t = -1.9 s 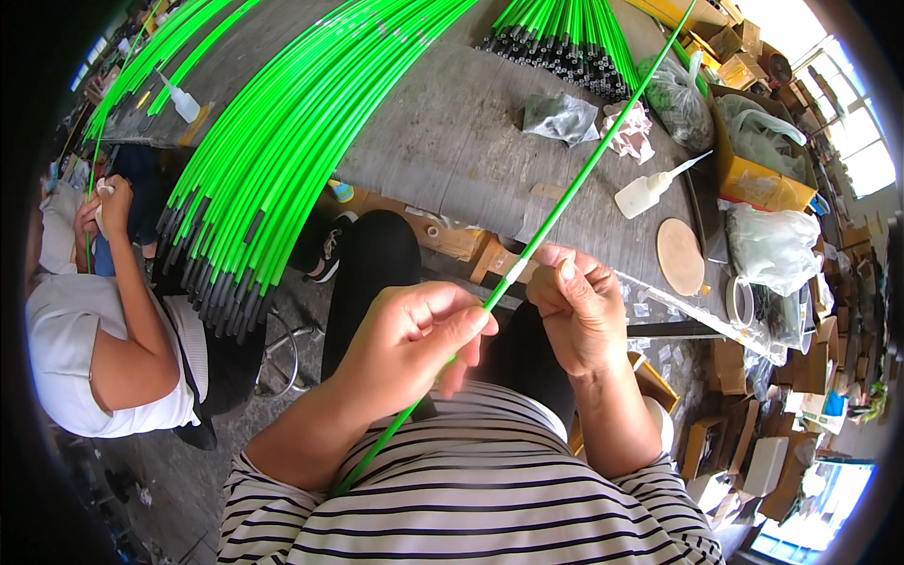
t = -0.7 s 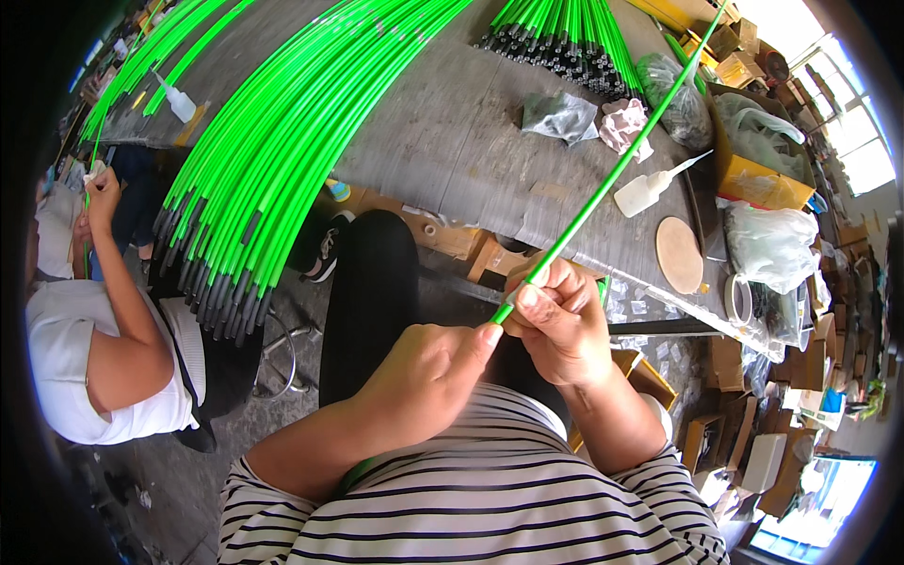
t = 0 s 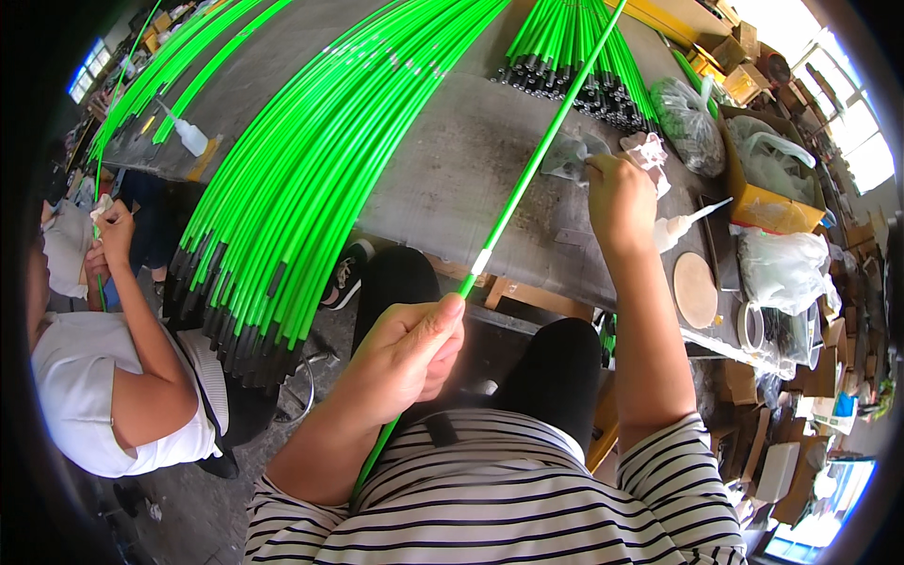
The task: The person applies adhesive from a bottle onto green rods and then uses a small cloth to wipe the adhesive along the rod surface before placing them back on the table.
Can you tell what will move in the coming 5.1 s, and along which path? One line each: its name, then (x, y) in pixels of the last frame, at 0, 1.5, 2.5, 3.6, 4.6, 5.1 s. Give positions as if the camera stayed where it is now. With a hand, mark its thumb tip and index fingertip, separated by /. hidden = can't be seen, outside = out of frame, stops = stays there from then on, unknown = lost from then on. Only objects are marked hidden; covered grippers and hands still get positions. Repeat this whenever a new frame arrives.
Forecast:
green rod with white joint: (499, 229) (613, 323) (598, 293) (555, 223) (572, 245) (692, 279)
small grey cloth: (571, 155) (549, 368) (535, 334) (601, 181) (566, 166) (566, 166)
left hand: (451, 291)/(429, 358) (543, 403)/(528, 405) (534, 386)/(520, 372) (492, 309)/(510, 340) (497, 322)/(496, 369) (447, 412)/(424, 416)
right hand: (592, 169)/(593, 159) (581, 372)/(599, 368) (573, 346)/(589, 332) (624, 202)/(633, 187) (498, 330)/(503, 363) (743, 247)/(712, 245)

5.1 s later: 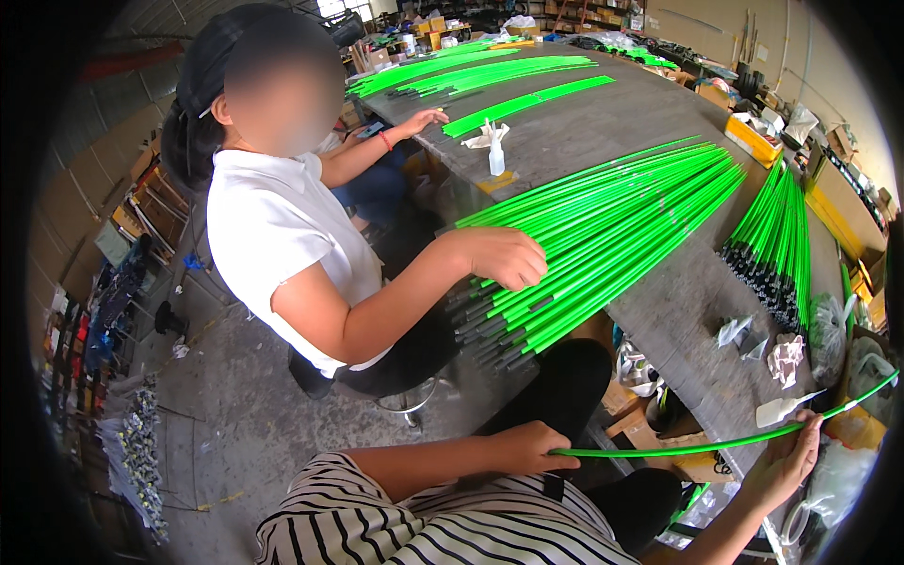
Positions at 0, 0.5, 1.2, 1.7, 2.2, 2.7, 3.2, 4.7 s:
green rod with white joint: (784, 431) (735, 354) (781, 228) hidden hidden hidden hidden hidden
left hand: (575, 465)/(551, 461) (574, 455)/(549, 463) (753, 275)/(746, 284) (770, 317)/(772, 270) (480, 240)/(449, 197) (590, 338)/(589, 305) (616, 450)/(589, 444) (346, 495)/(449, 483)
right hand: (820, 421)/(804, 415) (755, 398)/(743, 410) (714, 415)/(713, 438) (733, 417)/(726, 447) (743, 417)/(733, 446) (747, 417)/(740, 449) (741, 417)/(730, 442) (744, 420)/(740, 450)

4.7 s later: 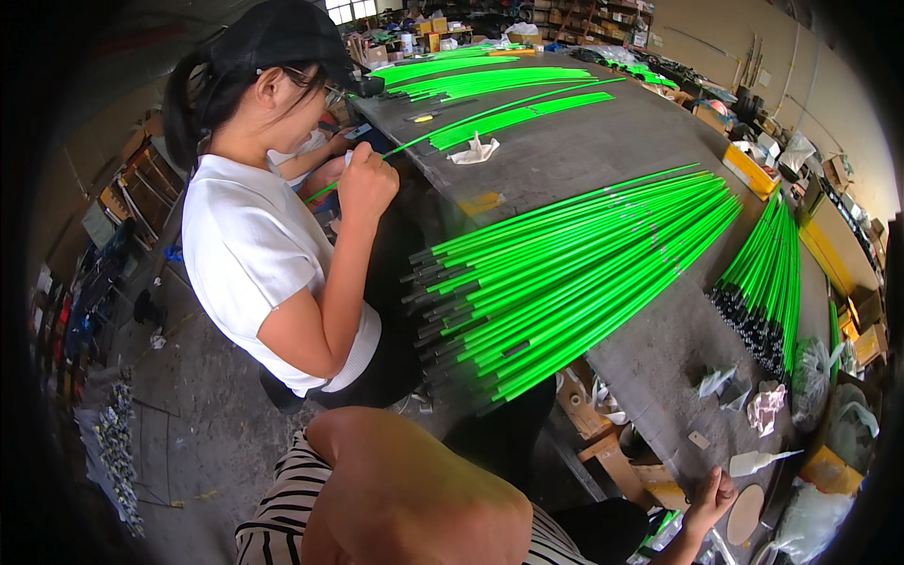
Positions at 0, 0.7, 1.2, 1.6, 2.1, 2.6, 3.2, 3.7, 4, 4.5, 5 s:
green rod with white joint: hidden hidden hidden (631, 298) (673, 459) (671, 465) (671, 460) (680, 450) (675, 432) (668, 421) (671, 420)
white adhesive bottle with nozzle: (750, 462) (750, 462) (750, 462) (750, 462) (750, 462) (750, 462) (750, 462) (750, 462) (751, 459) (710, 498) (706, 518)
left hand: outside (550, 340)/(535, 311) (549, 316)/(537, 318) (573, 353)/(563, 381) (611, 494)/(620, 496) (611, 505)/(640, 474) (612, 500)/(639, 469) (614, 497)/(637, 467) (611, 483)/(632, 451) (609, 475)/(636, 436) (606, 471)/(640, 439)
right hand: (717, 468)/(710, 496) (717, 465)/(710, 495) (710, 465)/(705, 494) (707, 450)/(692, 480) (694, 445)/(672, 456) (665, 473)/(649, 470) (663, 466)/(650, 466) (713, 466)/(716, 459) (735, 459)/(751, 458) (701, 510)/(719, 495) (684, 522)/(714, 510)

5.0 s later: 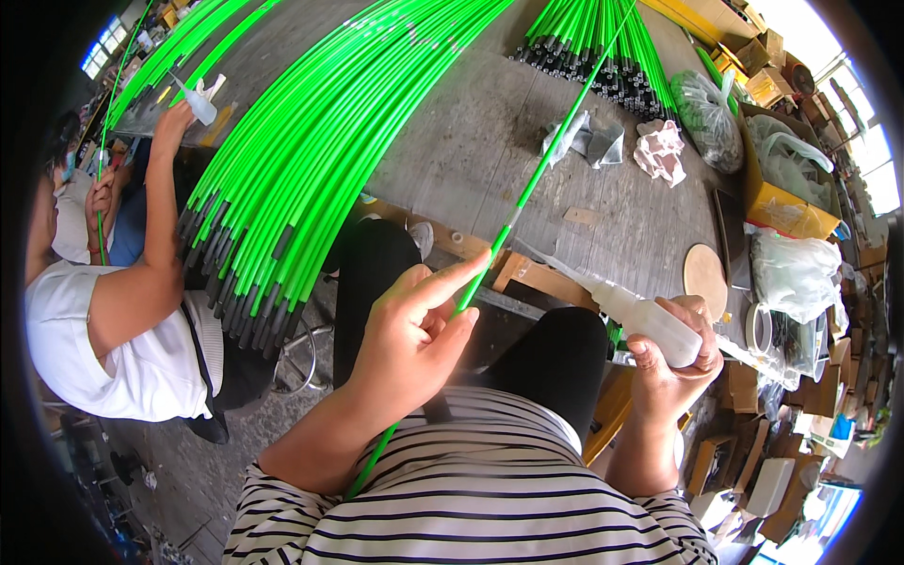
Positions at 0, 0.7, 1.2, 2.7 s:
white adhesive bottle with nozzle: (651, 325) (641, 321) (643, 323) (673, 213)
right hand: (620, 340)/(658, 306) (609, 338)/(646, 301) (613, 340)/(650, 304) (660, 213)/(670, 212)

